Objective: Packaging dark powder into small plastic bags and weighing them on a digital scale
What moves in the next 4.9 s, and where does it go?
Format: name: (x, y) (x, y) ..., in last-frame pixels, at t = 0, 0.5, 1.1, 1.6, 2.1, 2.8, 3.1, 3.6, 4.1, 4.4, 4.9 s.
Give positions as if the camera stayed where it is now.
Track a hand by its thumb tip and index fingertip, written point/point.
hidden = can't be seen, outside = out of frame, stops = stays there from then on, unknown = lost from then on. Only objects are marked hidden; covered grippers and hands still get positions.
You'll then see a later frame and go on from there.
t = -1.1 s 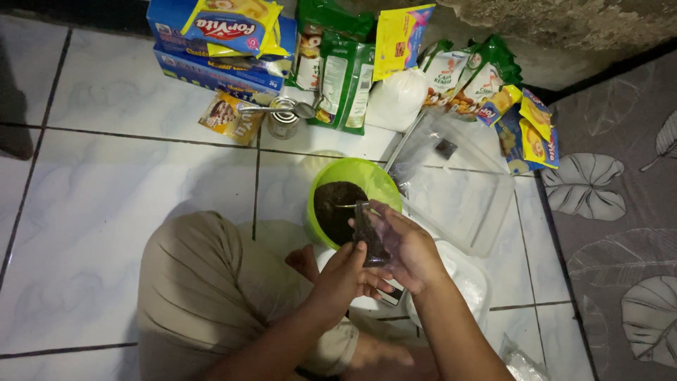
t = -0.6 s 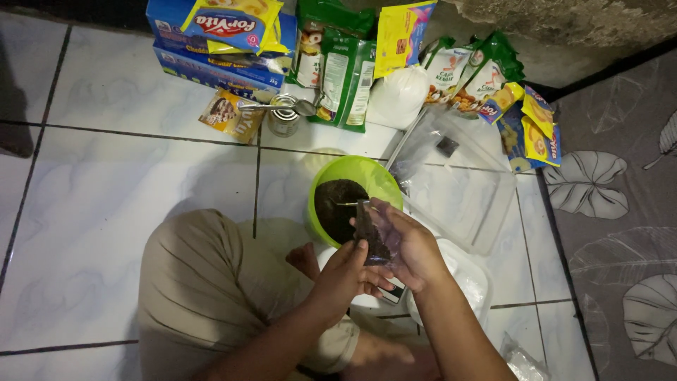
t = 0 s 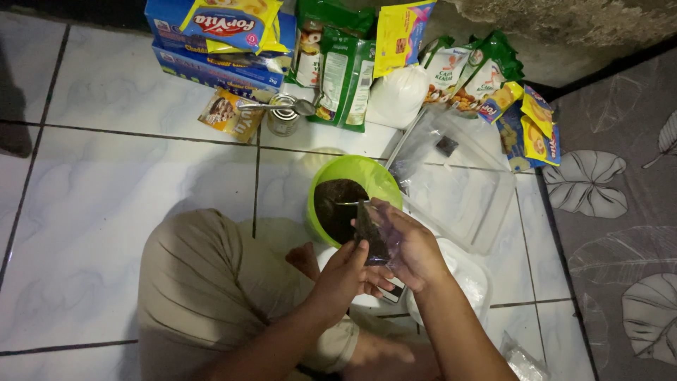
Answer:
small clear bag of dark powder: (374, 235) (377, 232) (382, 240) (431, 257) (403, 238) (405, 237) (405, 237) (405, 237) (410, 237) (417, 262) (388, 231)
left hand: (365, 241)/(379, 248) (366, 241)/(376, 244) (369, 239)/(372, 227) (398, 347)/(393, 346) (399, 355)/(392, 340) (399, 353)/(394, 336) (400, 353)/(391, 339) (400, 353)/(391, 337) (398, 352)/(393, 337) (394, 297)/(391, 279) (377, 244)/(382, 248)
right hand: (388, 209)/(371, 202) (396, 211)/(380, 200) (407, 235)/(412, 210) (447, 247)/(438, 242) (432, 236)/(426, 233) (441, 246)/(444, 245) (439, 245)/(442, 244) (437, 245)/(440, 243) (429, 243)/(430, 240) (446, 248)/(441, 248) (397, 207)/(380, 198)

